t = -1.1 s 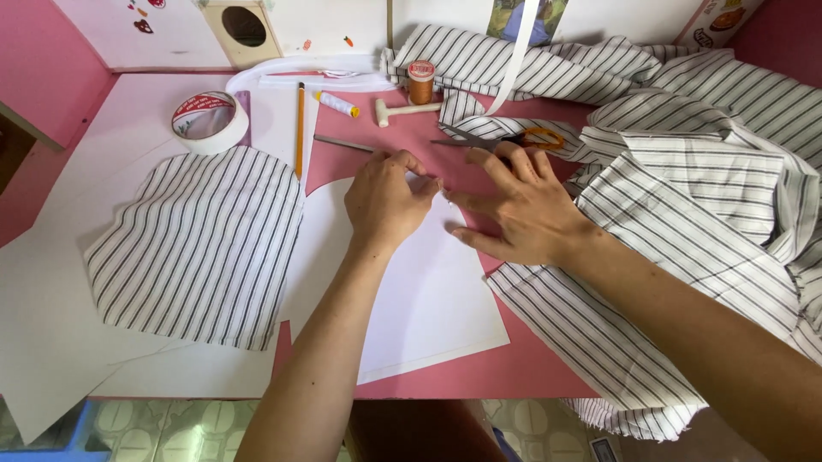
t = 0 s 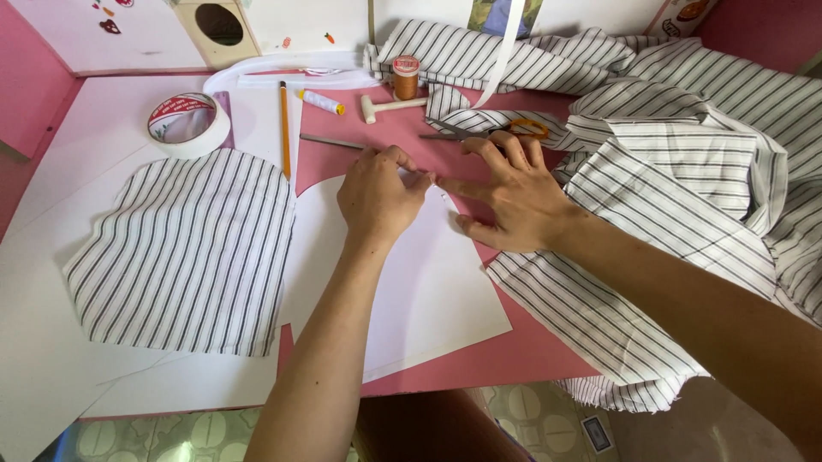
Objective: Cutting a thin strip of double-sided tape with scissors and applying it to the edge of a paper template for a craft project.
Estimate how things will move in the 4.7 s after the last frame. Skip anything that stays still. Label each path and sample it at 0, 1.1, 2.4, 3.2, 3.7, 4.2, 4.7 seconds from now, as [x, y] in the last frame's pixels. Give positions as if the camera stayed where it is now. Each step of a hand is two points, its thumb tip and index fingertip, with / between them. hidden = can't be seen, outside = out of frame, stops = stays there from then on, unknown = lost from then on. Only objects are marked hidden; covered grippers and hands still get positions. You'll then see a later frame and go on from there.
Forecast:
left hand: [426, 176]/[410, 172] [426, 175]/[410, 172] [429, 175]/[410, 172] [427, 173]/[410, 174] [427, 174]/[409, 174] [425, 174]/[408, 174] [406, 174]/[405, 165]
right hand: [461, 219]/[446, 189] [469, 212]/[461, 194] [465, 216]/[456, 205] [471, 218]/[453, 211] [470, 221]/[451, 209] [470, 224]/[447, 203] [472, 222]/[445, 196]

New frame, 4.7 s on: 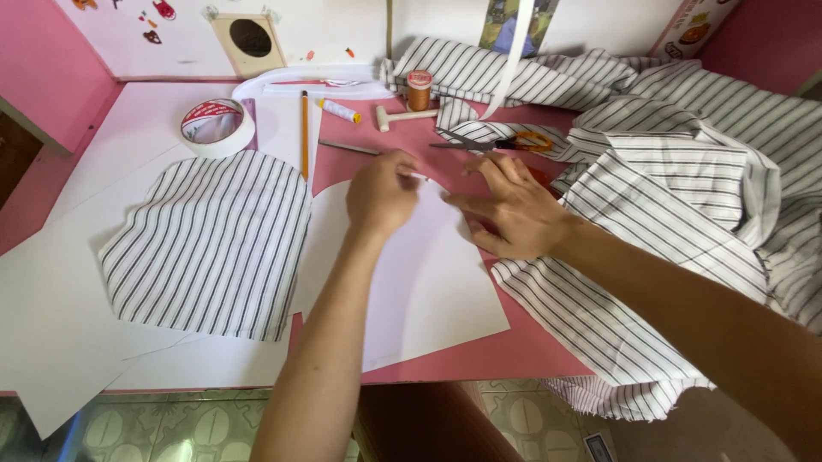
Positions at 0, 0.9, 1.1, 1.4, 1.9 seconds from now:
left hand: [416, 180]/[416, 171] [434, 172]/[419, 167] [444, 174]/[426, 168] [414, 165]/[416, 160] [433, 213]/[414, 172]
right hand: [476, 225]/[452, 200] [478, 218]/[460, 199] [478, 217]/[458, 195] [478, 214]/[459, 191] [512, 199]/[493, 189]

